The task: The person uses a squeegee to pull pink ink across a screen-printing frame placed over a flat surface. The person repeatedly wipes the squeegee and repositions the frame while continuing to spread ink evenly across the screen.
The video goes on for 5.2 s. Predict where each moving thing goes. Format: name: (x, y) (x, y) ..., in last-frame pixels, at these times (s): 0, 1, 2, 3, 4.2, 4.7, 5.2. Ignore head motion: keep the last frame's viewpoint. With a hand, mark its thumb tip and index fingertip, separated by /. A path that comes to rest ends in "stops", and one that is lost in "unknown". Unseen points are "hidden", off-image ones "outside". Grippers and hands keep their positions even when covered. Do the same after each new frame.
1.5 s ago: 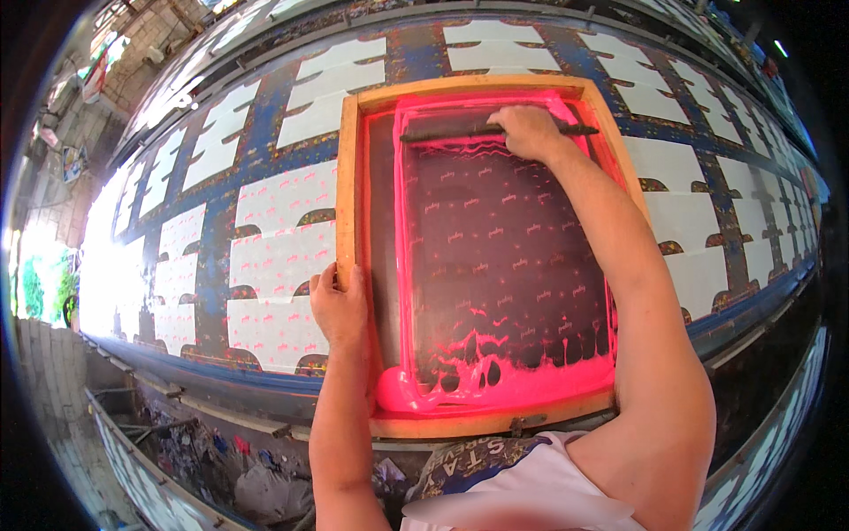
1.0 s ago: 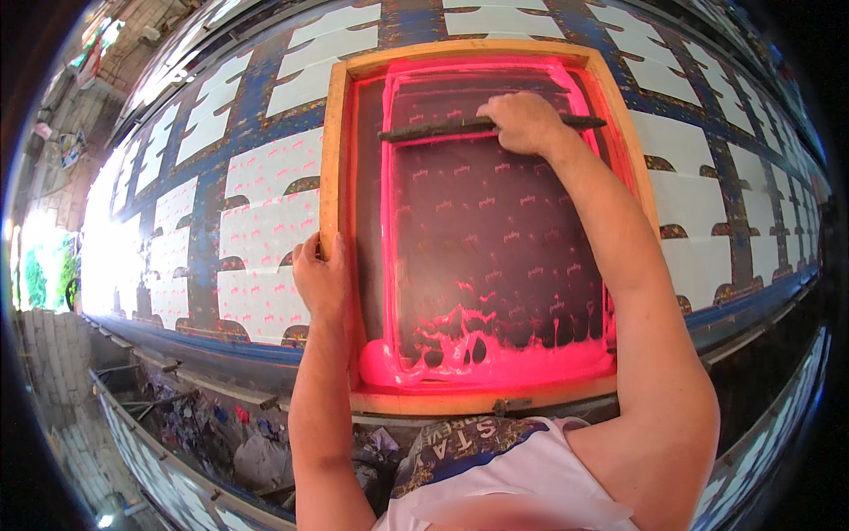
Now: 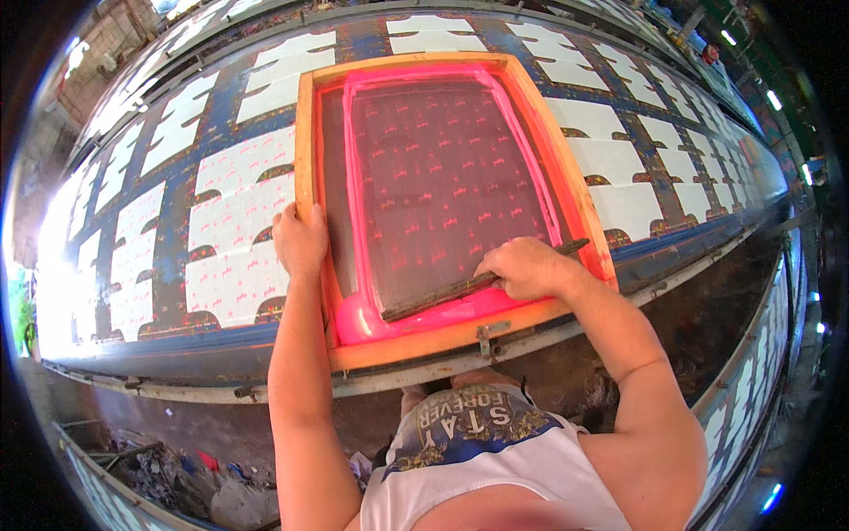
wooden screen-printing frame with pink ink: (444, 189) (432, 190) (447, 191) (453, 182) (583, 152) (601, 159) (595, 168)
dark paint-stained squeegee: (486, 280) (429, 89) (481, 300) (628, 273) stops
left hand: (316, 206)/(293, 205) (308, 220)/(289, 220) (313, 205)/(286, 204) (301, 225)/(283, 238) (449, 182)/(430, 189) (516, 179)/(490, 185) (518, 182)/(493, 186)
right hand: (501, 285)/(483, 278) (437, 90)/(422, 86) (483, 316)/(479, 295) (587, 197)/(579, 183) (663, 174)/(652, 164) (684, 182)/(671, 173) (673, 188)/(670, 174)

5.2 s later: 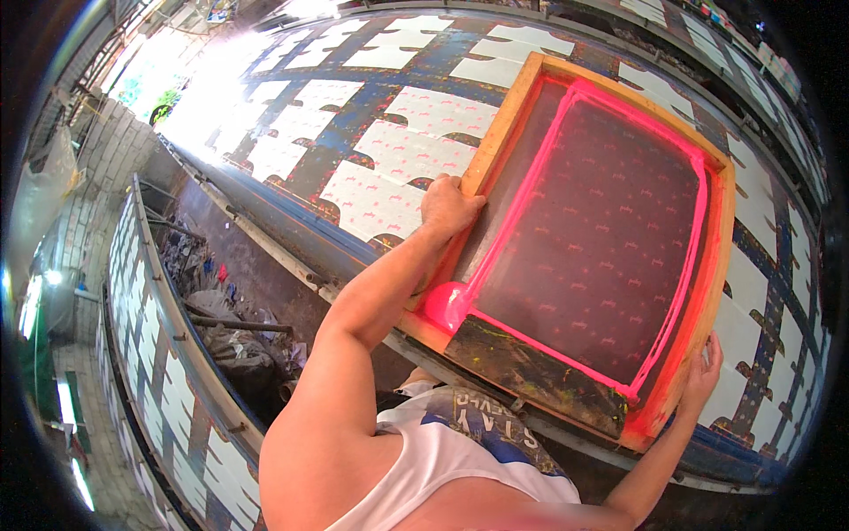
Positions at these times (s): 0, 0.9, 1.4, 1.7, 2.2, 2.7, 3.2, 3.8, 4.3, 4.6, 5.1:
dark paint-stained squeegee: (536, 378) (565, 369) (620, 258) (637, 166) (631, 156) (595, 278) (548, 369) (624, 206) (641, 145) (626, 206) (564, 355)
left hand: (483, 200)/(462, 192) (502, 202)/(483, 178) (490, 198)/(474, 177) (482, 199)/(467, 180) (476, 198)/(462, 182) (483, 193)/(467, 174) (488, 192)/(474, 173) (477, 196)/(462, 177) (475, 200)/(461, 182) (482, 195)/(466, 177) (491, 194)/(475, 178)
right hand: (699, 349)/(712, 332) (576, 392)/(567, 363) (629, 272)/(621, 260) (645, 172)/(633, 159) (635, 161)/(628, 152) (601, 284)/(593, 270) (548, 381)/(545, 361) (626, 217)/(622, 207) (641, 150)/(634, 138) (631, 212)/(621, 201) (570, 365)/(562, 348)

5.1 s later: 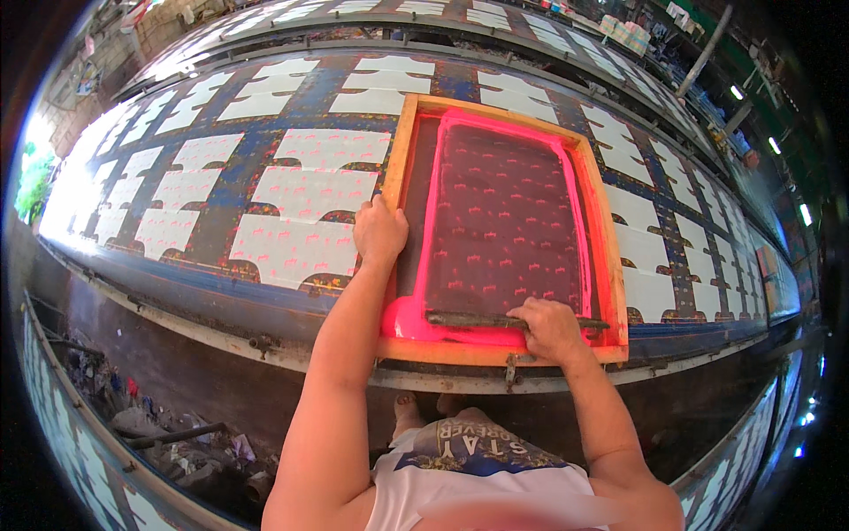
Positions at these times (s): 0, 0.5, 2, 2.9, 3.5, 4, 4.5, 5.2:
wooden screen-printing frame with pink ink: (501, 219) (501, 231) (546, 239) (645, 245) (643, 244) (623, 252) (632, 260) (625, 256)
dark paint-stained squeegee: (517, 323) (509, 343) (688, 332) (688, 332) (688, 332) (680, 335) (673, 330) (642, 198)
left hand: (398, 211)/(379, 201) (398, 206)/(372, 209) (372, 213)/(363, 218) (543, 237)/(529, 236) (549, 243)/(530, 242) (557, 251)/(537, 246) (572, 244)/(553, 224) (568, 244)/(550, 228)
right hand: (528, 326)/(515, 316) (519, 368)/(517, 338) (659, 252)/(645, 239) (705, 282)/(694, 271) (702, 285)/(692, 273) (667, 360)/(666, 343) (658, 341)/(651, 332) (636, 201)/(626, 194)

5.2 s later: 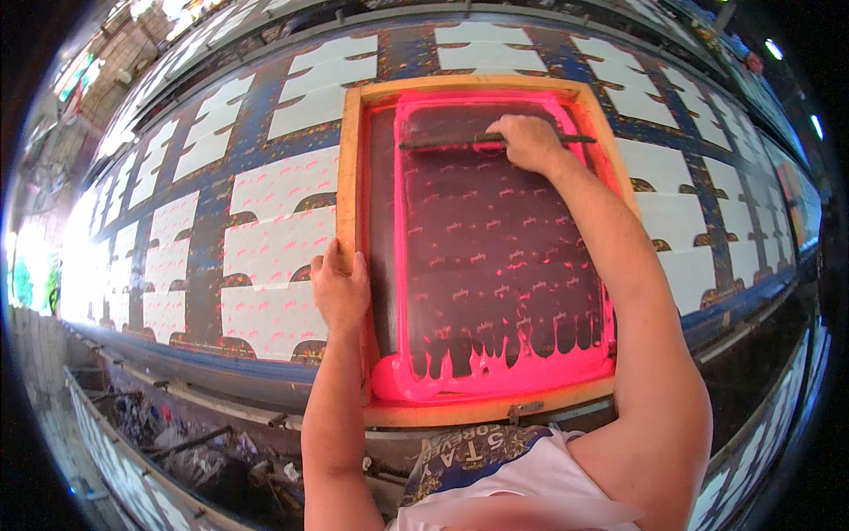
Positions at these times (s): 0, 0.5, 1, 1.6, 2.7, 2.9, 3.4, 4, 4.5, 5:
wooden screen-printing frame with pink ink: (488, 239) (486, 236) (493, 245) (495, 241) (488, 237) (493, 237) (500, 237) (486, 231) (506, 228) (512, 232)
dark paint-stained squeegee: (497, 141) (491, 134) (516, 286) (526, 353) (489, 141) (505, 203) (518, 359) (524, 386) stops
left hand: (357, 255)/(333, 240) (354, 257)/(332, 245) (357, 245)/(335, 231) (358, 244)/(335, 229) (349, 254)/(325, 253) (355, 249)/(331, 257) (364, 246)/(337, 246) (345, 240)/(319, 259) (340, 252)/(318, 266) (339, 263)/(324, 268)
right hand: (510, 141)/(492, 135) (501, 137)/(483, 128) (533, 277)/(516, 267) (539, 351)/(526, 337) (499, 144)/(485, 137) (515, 203)/(501, 198) (530, 356)/(515, 344) (571, 362)/(576, 339) (614, 269)/(630, 233) (631, 260)/(633, 229)

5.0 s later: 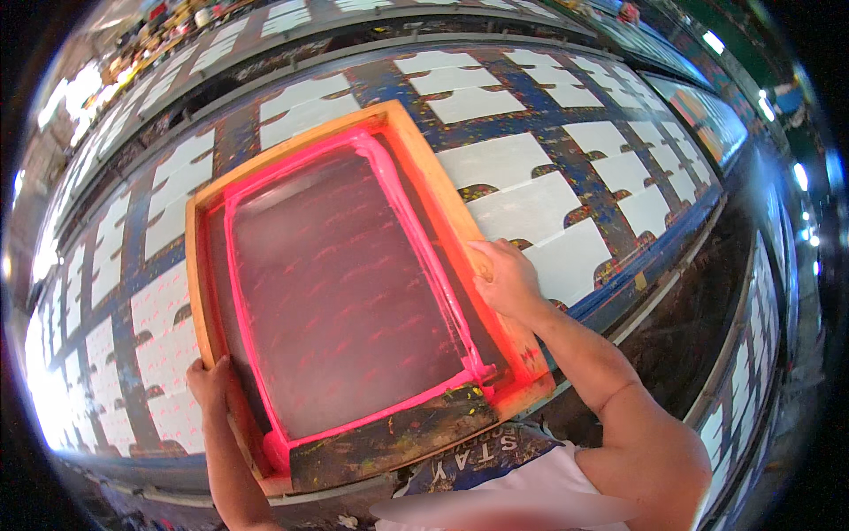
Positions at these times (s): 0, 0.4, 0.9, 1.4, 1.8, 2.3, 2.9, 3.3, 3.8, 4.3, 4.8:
wooden screen-printing frame with pink ink: (345, 292) (394, 262) (499, 213) (519, 203) (523, 215) (498, 227) (525, 228) (525, 226) (513, 224) (521, 227) (532, 228)
dark paint-stained squeegee: (395, 438) (395, 438) (395, 438) (395, 438) (395, 438) (565, 312) (575, 295) (513, 179) (470, 135) (525, 214) (581, 313)
left hand: (222, 359)/(214, 366) (245, 331)/(241, 336) (361, 291)/(343, 297) (397, 279)/(374, 290) (398, 283)/(379, 296) (409, 289)/(378, 281) (438, 290)/(403, 282) (444, 298)/(404, 296) (439, 310)/(407, 305) (434, 299)/(403, 291) (433, 291)/(400, 282)
right hand: (482, 276)/(473, 243) (526, 234)/(518, 205) (600, 211)/(598, 187) (609, 207)/(608, 184) (612, 219)/(613, 194) (599, 320)/(589, 305) (589, 299)/(575, 297) (527, 179)/(508, 177) (482, 133)/(463, 131) (538, 212)/(521, 209) (586, 324)/(574, 308)

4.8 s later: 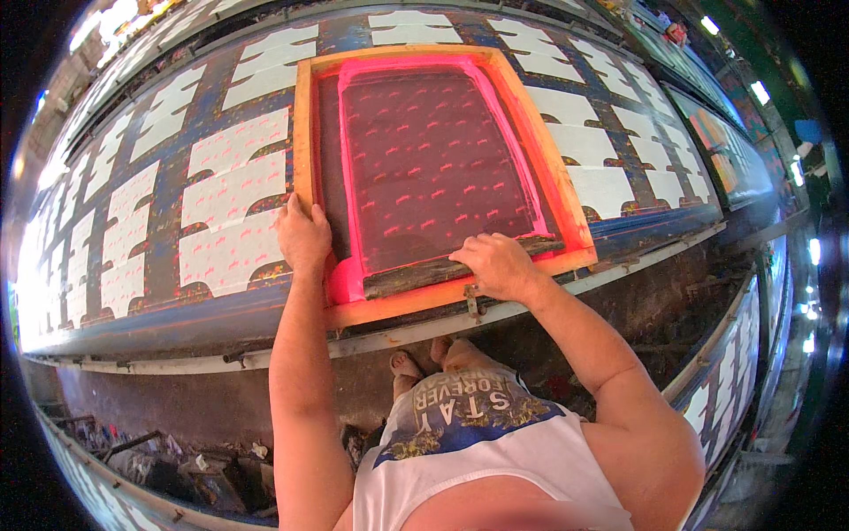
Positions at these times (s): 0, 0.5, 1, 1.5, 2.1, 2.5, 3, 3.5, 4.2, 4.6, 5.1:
wooden screen-printing frame with pink ink: (432, 167) (430, 167) (420, 169) (419, 173) (429, 170) (429, 173) (445, 154) (541, 129) (575, 146) (576, 155) (567, 159)
dark paint-stained squeegee: (464, 265) (450, 199) (413, 74) (421, 112) (457, 253) (460, 282) (605, 249) stops
left hand: (314, 206)/(290, 194) (307, 209)/(283, 207) (302, 222)/(279, 228) (301, 220)/(282, 233) (310, 212)/(286, 224) (306, 222)/(287, 226) (280, 200)/(263, 202) (409, 186)/(394, 187) (482, 194)/(466, 189) (478, 196)/(460, 197) (495, 189)/(470, 187)
right hand: (470, 280)/(456, 257) (468, 195)/(452, 195) (419, 75)/(404, 73) (430, 110)/(419, 109) (468, 247)/(462, 241) (470, 296)/(465, 267) (552, 193)/(552, 171) (620, 181)/(620, 162) (643, 194)/(643, 178) (641, 196)/(645, 180) (634, 246)/(625, 234)

